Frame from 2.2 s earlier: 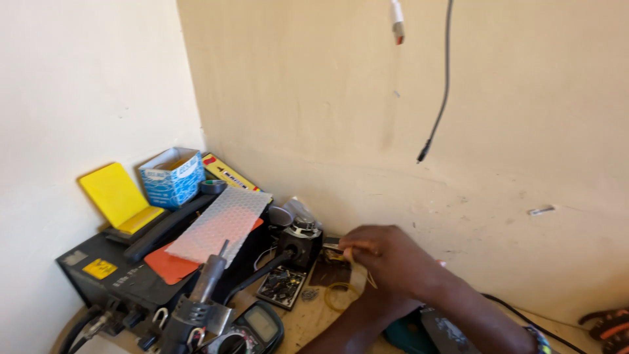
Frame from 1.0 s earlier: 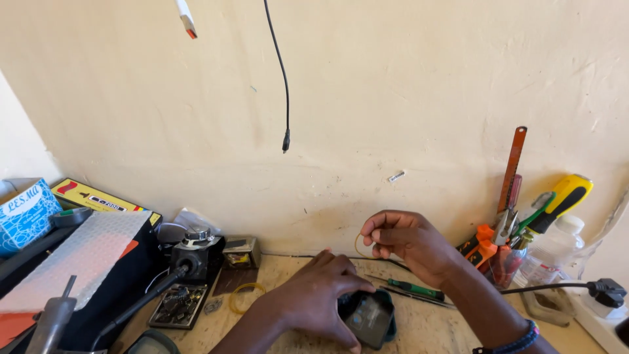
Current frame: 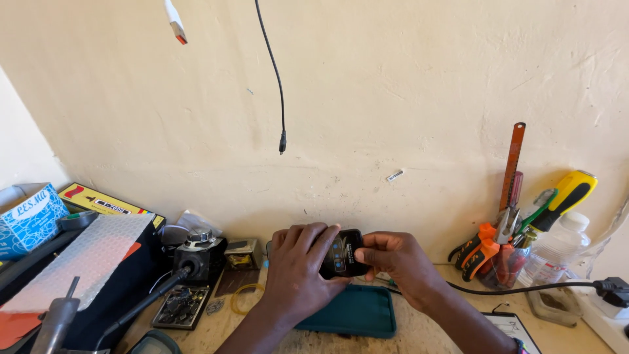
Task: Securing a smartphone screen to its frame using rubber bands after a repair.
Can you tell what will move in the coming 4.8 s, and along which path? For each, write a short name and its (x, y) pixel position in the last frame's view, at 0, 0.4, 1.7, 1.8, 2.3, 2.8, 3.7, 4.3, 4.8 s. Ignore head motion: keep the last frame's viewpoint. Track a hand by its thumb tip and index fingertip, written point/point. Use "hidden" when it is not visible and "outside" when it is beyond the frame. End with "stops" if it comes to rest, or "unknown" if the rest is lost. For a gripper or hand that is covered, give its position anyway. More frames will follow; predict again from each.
black smartphone with printed screen film: (332, 254) (336, 253) (340, 245) (339, 245) (338, 246) (325, 253) (312, 245) (321, 243) (309, 257)
yellow rubber band: hidden hidden hidden hidden hidden hidden (351, 190) (323, 203) (327, 190)
left hand: (351, 279)/(339, 227) (363, 278)/(343, 224) (319, 239)/(322, 221) (318, 237)/(322, 220) (314, 235)/(320, 220) (351, 263)/(356, 239) (335, 228)/(341, 222) (337, 239)/(336, 248) (336, 235)/(342, 229)
right hand: (355, 252)/(349, 251) (356, 249)/(347, 242) (373, 238)/(364, 232) (374, 238)/(365, 233) (371, 240)/(365, 235) (345, 239)/(336, 234) (358, 193)/(349, 185) (330, 216)/(322, 213) (346, 197)/(337, 192)

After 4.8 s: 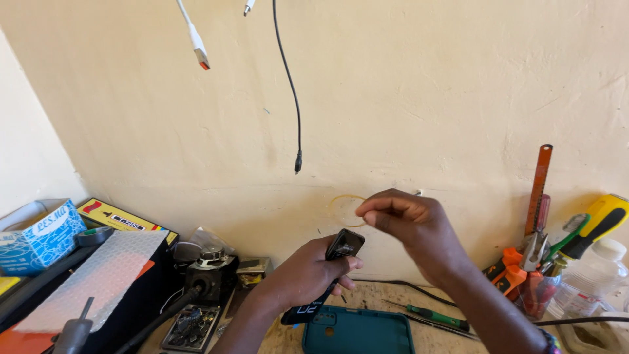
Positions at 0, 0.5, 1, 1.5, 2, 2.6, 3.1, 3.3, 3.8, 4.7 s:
black smartphone with printed screen film: (324, 275) (333, 277) (331, 279) (343, 270) (318, 269) (310, 264) (329, 308) (338, 321) (332, 291) (320, 292)
yellow rubber band: (348, 210) (361, 217) (376, 230) (358, 256) (354, 240) (343, 225) (362, 275) (354, 274) (351, 251) (348, 259)
left hand: (357, 258)/(361, 251) (359, 256)/(368, 236) (360, 258)/(373, 249) (365, 274)/(366, 285) (341, 248)/(355, 243) (323, 233)/(349, 234) (361, 287)/(378, 291) (375, 301)/(385, 295) (355, 260)/(371, 275) (347, 267)/(367, 275)
right hand: (367, 219)/(358, 213) (377, 225)/(364, 229) (388, 213)/(366, 211) (345, 273)/(370, 244) (375, 249)/(370, 241) (390, 234)/(381, 239) (371, 263)/(366, 268) (344, 261)/(350, 267) (397, 262)/(393, 247) (389, 287)/(391, 289)

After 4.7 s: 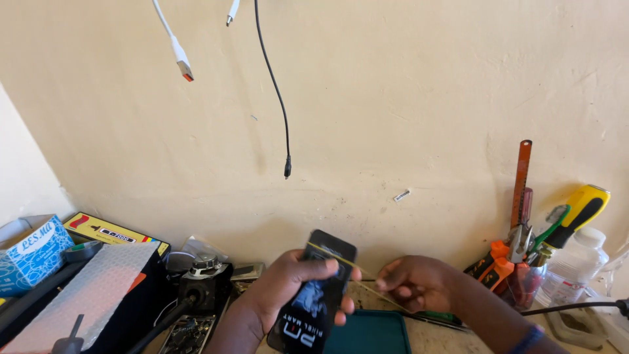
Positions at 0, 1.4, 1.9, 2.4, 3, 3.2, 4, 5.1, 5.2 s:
black smartphone with printed screen film: (312, 294) (320, 294) (321, 294) (320, 291) (320, 289) (319, 286) (328, 319) (328, 331) (329, 331)
yellow rubber band: (339, 260) (333, 249) (334, 247) (333, 244) (333, 241) (335, 239) (360, 285) (365, 308) (365, 310)
left hand: (337, 268)/(358, 274) (341, 262)/(356, 270) (340, 259)/(352, 269) (332, 251)/(355, 264) (330, 249)/(356, 263) (327, 246)/(354, 257) (366, 305)/(365, 318) (361, 316)/(375, 311) (360, 312)/(378, 300)
right hand: (381, 285)/(383, 286) (382, 266)/(377, 271) (380, 257)/(370, 261) (390, 257)/(363, 248) (375, 232)/(378, 228) (377, 215)/(374, 211) (345, 267)/(349, 266) (323, 272)/(335, 290) (319, 271)/(331, 288)

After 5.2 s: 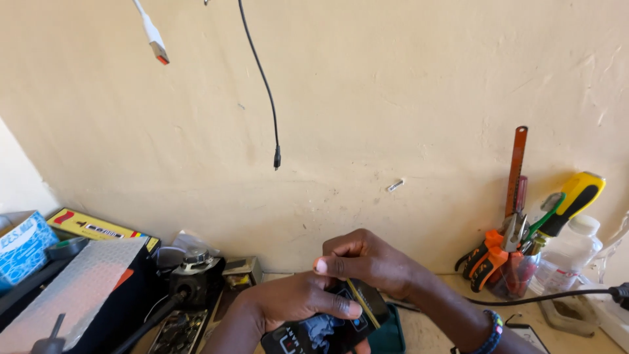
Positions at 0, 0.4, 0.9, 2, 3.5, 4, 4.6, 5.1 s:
black smartphone with printed screen film: (325, 325) (325, 330) (300, 291) (305, 288) (307, 279) (295, 239) (304, 288) (255, 241)
yellow rubber band: (363, 303) (367, 309) (325, 251) (322, 240) (319, 234) (264, 213) (285, 327) (259, 285)
left hand: (358, 306)/(376, 293) (360, 308)/(376, 289) (323, 258)/(346, 268) (299, 221)/(346, 249) (295, 218)/(343, 250) (277, 213)/(289, 192) (317, 286)/(344, 275) (265, 229)/(288, 220)
right hand: (315, 264)/(327, 282) (312, 264)/(351, 277) (348, 223)/(373, 253) (346, 239)/(331, 228) (343, 236)/(331, 213) (325, 251)/(323, 236) (304, 254)/(295, 249) (266, 289)/(258, 281)

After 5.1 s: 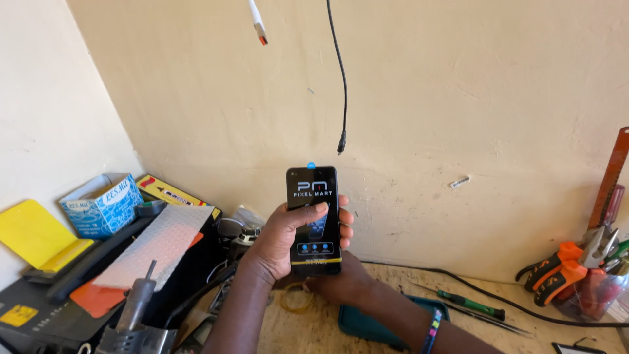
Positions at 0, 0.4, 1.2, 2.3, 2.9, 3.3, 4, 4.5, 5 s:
black smartphone with printed screen film: (314, 220) (313, 218) (332, 239) (375, 275) (361, 259) (362, 264) (349, 255) (371, 298) (346, 248)
yellow rubber band: (316, 262) (315, 258) (331, 280) (353, 308) (354, 299) (355, 304) (344, 295) (344, 321) (340, 288)
yellow rubber band: hidden hidden hidden (395, 209) (385, 219) (385, 217) (381, 221) (375, 214) (370, 208)
left hand: (326, 210)/(346, 204) (314, 196)/(345, 203) (340, 222)/(363, 212) (401, 247)/(414, 259) (379, 223)/(394, 230) (381, 227)/(392, 231) (362, 215)/(385, 229) (406, 265)/(417, 288) (357, 211)/(382, 222)
right hand: (313, 270)/(307, 262) (329, 251)/(323, 252) (379, 233)/(369, 232) (391, 227)/(404, 208) (423, 225)/(418, 228) (409, 207)/(392, 214) (423, 233)/(428, 242) (372, 243)/(389, 251) (426, 225)/(416, 231)

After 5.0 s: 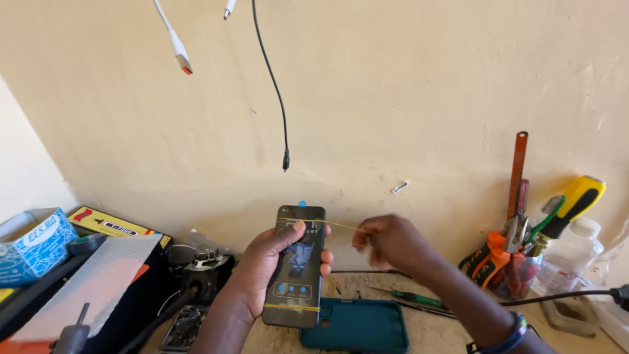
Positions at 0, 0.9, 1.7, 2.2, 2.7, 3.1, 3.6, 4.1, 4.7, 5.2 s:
black smartphone with printed screen film: (295, 266) (332, 313) (312, 283) (309, 287) (321, 312) (316, 313) (311, 311) (312, 285) stops
yellow rubber band: (291, 308) (296, 337) (308, 320) (300, 327) (286, 342) (287, 342) (299, 342) (301, 326) stops
yellow rubber band: (319, 222) (360, 283) (335, 244) (329, 242) (349, 279) (344, 276) (334, 258) (326, 241) (317, 238) (322, 240)
left hand: (302, 228)/(329, 236) (366, 290)/(376, 309) (321, 240)/(340, 254) (322, 246)/(344, 260) (356, 289)/(359, 298) (351, 286)/(348, 296) (341, 270)/(344, 275) (331, 249)/(346, 254) (326, 245)/(340, 257) (315, 234)/(344, 256)
right hand: (372, 234)/(364, 241) (335, 252)/(341, 264) (379, 253)/(372, 262) (361, 260)/(361, 262) (328, 246)/(329, 252) (331, 243)/(325, 244) (321, 245)/(311, 241) (344, 238)/(340, 228) (343, 238)/(335, 227) (347, 231)/(329, 229)

